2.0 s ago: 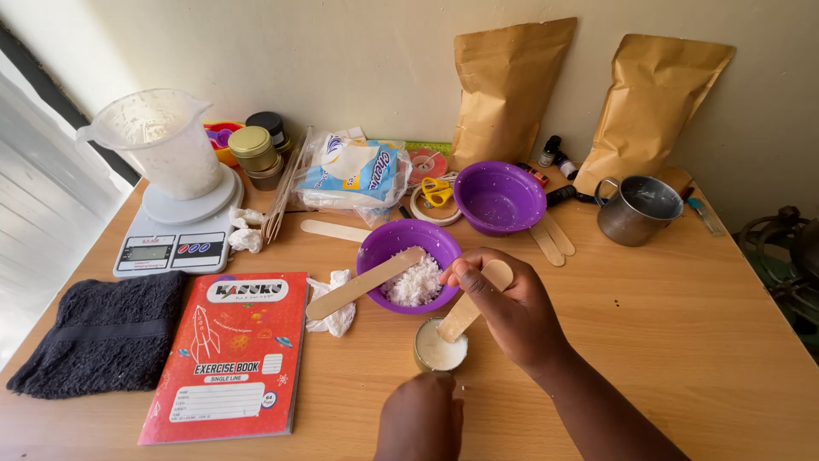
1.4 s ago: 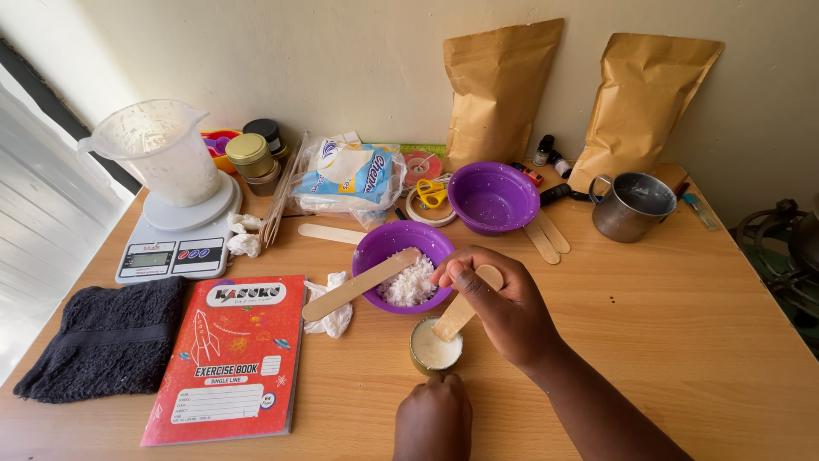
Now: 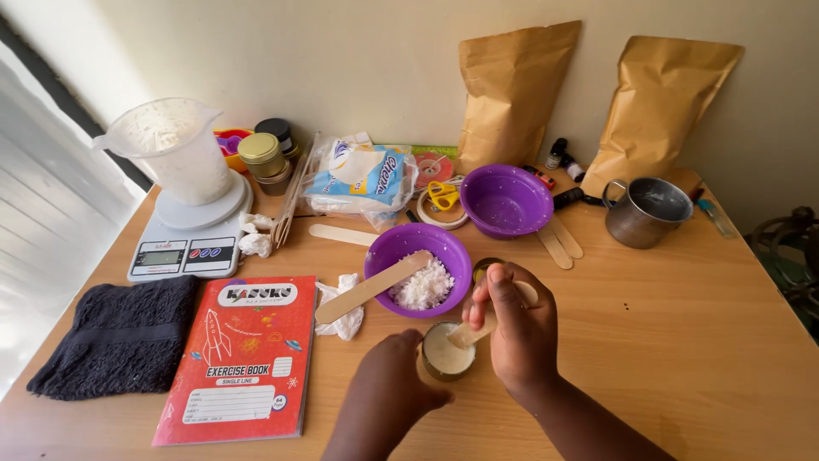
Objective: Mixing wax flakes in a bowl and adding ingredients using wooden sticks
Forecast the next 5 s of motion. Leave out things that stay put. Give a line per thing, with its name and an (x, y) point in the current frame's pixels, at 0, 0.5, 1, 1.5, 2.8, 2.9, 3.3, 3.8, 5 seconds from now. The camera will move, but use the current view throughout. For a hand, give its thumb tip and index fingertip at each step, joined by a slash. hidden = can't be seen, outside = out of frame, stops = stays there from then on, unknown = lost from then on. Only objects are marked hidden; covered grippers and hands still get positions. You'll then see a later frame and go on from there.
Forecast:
wide wooden craft stick: (486, 319) (494, 318) (495, 320) (488, 318) (475, 294) (480, 295) (502, 316) (487, 312) (502, 313)
small round tin of white wax: (448, 352) (457, 359) (470, 356) (467, 357) (465, 357) stops
left hand: (450, 401)/(423, 361) (460, 400)/(452, 337) (484, 385)/(452, 341) (479, 386)/(466, 339) (474, 390)/(468, 338) (474, 391)/(468, 337) (484, 400)/(459, 331) (480, 396)/(465, 337) (470, 395)/(453, 340)
right hand: (497, 269)/(480, 301) (529, 253)/(517, 298) (513, 268)/(511, 311) (502, 263)/(497, 304) (473, 209)/(478, 246) (483, 214)/(485, 248) (535, 251)/(529, 299) (507, 245)/(503, 292) (514, 263)/(527, 296)

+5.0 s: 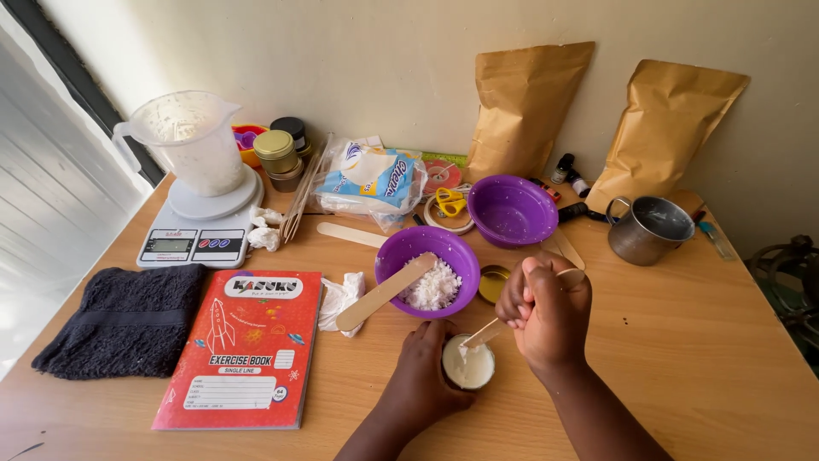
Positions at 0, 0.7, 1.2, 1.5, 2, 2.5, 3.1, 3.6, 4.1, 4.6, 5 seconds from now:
wide wooden craft stick: (511, 314) (497, 313) (467, 294) (483, 300) (509, 315) (493, 299) (470, 294) (518, 312) (506, 323) (479, 300) (459, 294)
left hand: (471, 396)/(458, 341) (471, 392)/(460, 338) (465, 397)/(463, 341) (455, 396)/(465, 322) (467, 387)/(457, 333) (465, 395)/(460, 332) (460, 400)/(470, 338) (469, 395)/(462, 328) (466, 389)/(468, 336) (462, 391)/(471, 335) (459, 391)/(459, 355)
right hand: (526, 266)/(537, 299) (506, 270)/(516, 302) (447, 237)/(464, 257) (482, 238)/(492, 263) (526, 276)/(534, 310) (501, 246)/(509, 274) (456, 233)/(471, 251) (541, 268)/(546, 302) (529, 285)/(535, 319) (482, 246)/(496, 276) (439, 235)/(458, 252)

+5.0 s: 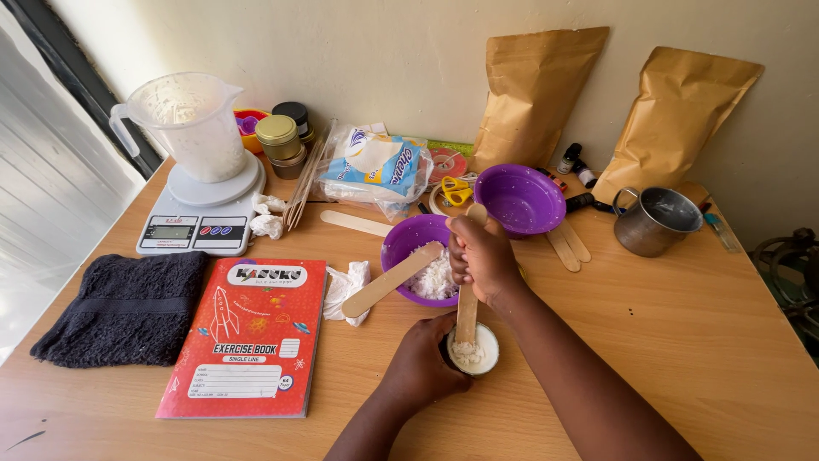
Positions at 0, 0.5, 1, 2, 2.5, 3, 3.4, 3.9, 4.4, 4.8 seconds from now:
wide wooden craft stick: (470, 284) (525, 306) (513, 306) (531, 315) (503, 303) (464, 296) (518, 308) (525, 323) (496, 290) (474, 287)
left hand: (469, 381)/(468, 345) (485, 392)/(459, 327) (470, 381)/(466, 327) (487, 396)/(467, 335) (475, 387)/(478, 329) (473, 397)/(476, 352) (490, 398)/(460, 328) (482, 378)/(466, 325) (475, 382)/(472, 323) (471, 386)/(474, 344)
right hand: (450, 224)/(469, 241) (551, 261)/(557, 291) (529, 265)/(536, 298) (548, 272)/(556, 306) (516, 257)/(525, 294) (434, 240)/(454, 259) (527, 262)/(538, 295) (543, 291)/(545, 328) (494, 238)/(509, 271) (456, 228)/(476, 249)

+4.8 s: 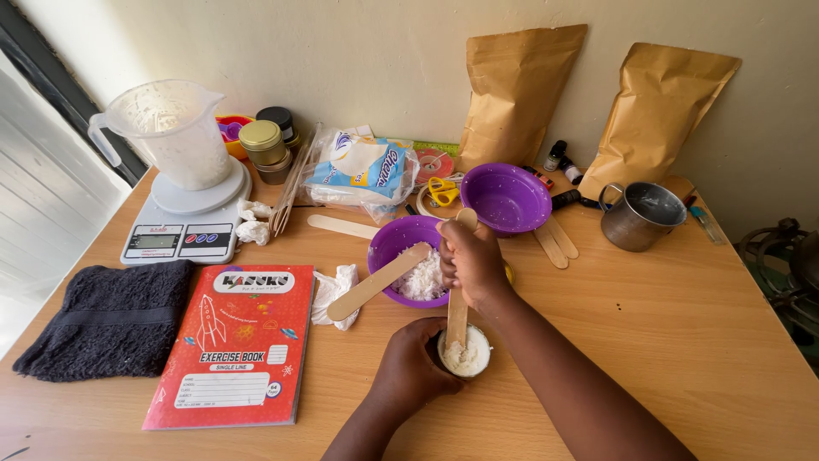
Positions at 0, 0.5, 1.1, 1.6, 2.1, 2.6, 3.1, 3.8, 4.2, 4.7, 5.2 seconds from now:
wide wooden craft stick: (461, 287) (514, 305) (503, 309) (467, 291) (507, 304) (515, 315) (522, 311) (477, 288) (462, 298) (524, 315) (499, 307)
left hand: (460, 386)/(462, 344) (477, 389)/(449, 328) (469, 385)/(462, 330) (464, 399)/(466, 342) (479, 404)/(457, 338) (479, 402)/(451, 336) (477, 394)/(456, 333) (473, 394)/(461, 337) (464, 395)/(463, 345) (474, 392)/(455, 336) (467, 393)/(464, 333)
right hand: (441, 229)/(461, 250) (533, 266)/(542, 295) (514, 274)/(522, 305) (447, 235)/(466, 258) (515, 259)/(528, 289) (526, 273)/(540, 306) (542, 271)/(546, 306) (467, 235)/(479, 261) (432, 245)/(455, 265) (545, 278)/(552, 311) (512, 267)/(521, 296)

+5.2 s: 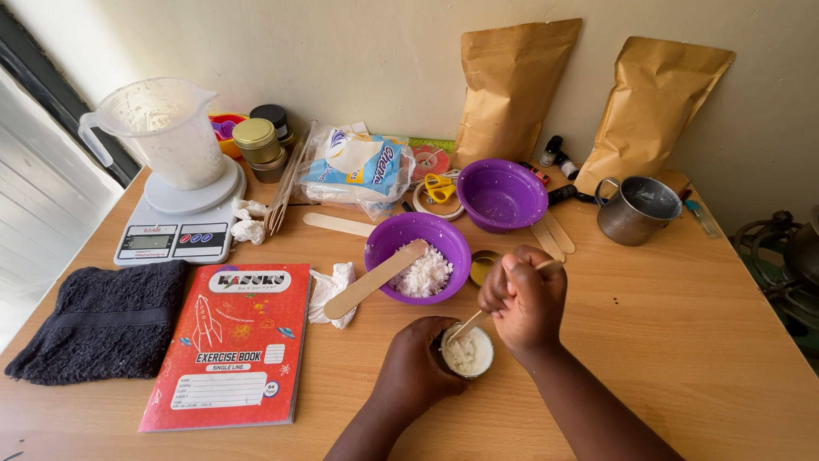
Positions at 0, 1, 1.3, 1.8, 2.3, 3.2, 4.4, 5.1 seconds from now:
wide wooden craft stick: (494, 302) (509, 310) (516, 315) (497, 309) (461, 287) (517, 306) (528, 312) (518, 310)
left hand: (464, 388)/(461, 329) (479, 396)/(448, 333) (468, 378)/(450, 329) (466, 385)/(459, 331) (465, 390)/(459, 337) (472, 392)/(453, 313) (496, 400)/(477, 311) (468, 384)/(462, 322)
right hand: (507, 261)/(517, 291) (525, 271)/(534, 303) (535, 283)/(542, 315) (506, 273)/(515, 304) (439, 235)/(459, 256) (530, 270)/(540, 302) stops

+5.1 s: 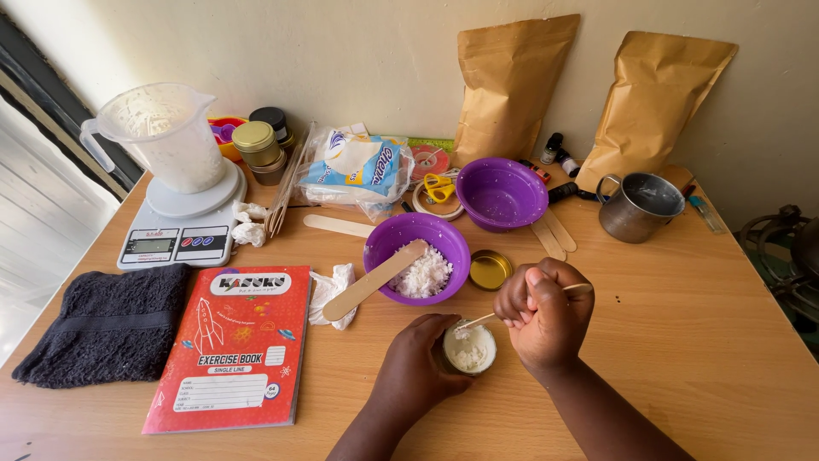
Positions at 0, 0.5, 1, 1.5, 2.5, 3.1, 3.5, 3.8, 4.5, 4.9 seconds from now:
wide wooden craft stick: (516, 309) (493, 300) (467, 285) (469, 282) (503, 309) (467, 285) (451, 297) (489, 305) (498, 306) (475, 293)
left hand: (468, 382)/(461, 320) (471, 386)/(461, 320) (472, 388)/(465, 323) (471, 391)/(471, 329) (472, 385)/(454, 324) (464, 386)/(459, 329) (464, 393)/(465, 345) (479, 412)/(457, 311) (473, 397)/(461, 333) (460, 388)/(466, 336)
right hand: (528, 274)/(537, 306) (499, 263)/(512, 294) (446, 228)/(463, 246) (449, 226)/(467, 246) (506, 276)/(521, 307) (452, 233)/(468, 248) (418, 256)/(447, 271) (485, 259)/(506, 288) (503, 271)/(519, 300) (462, 245)/(482, 276)

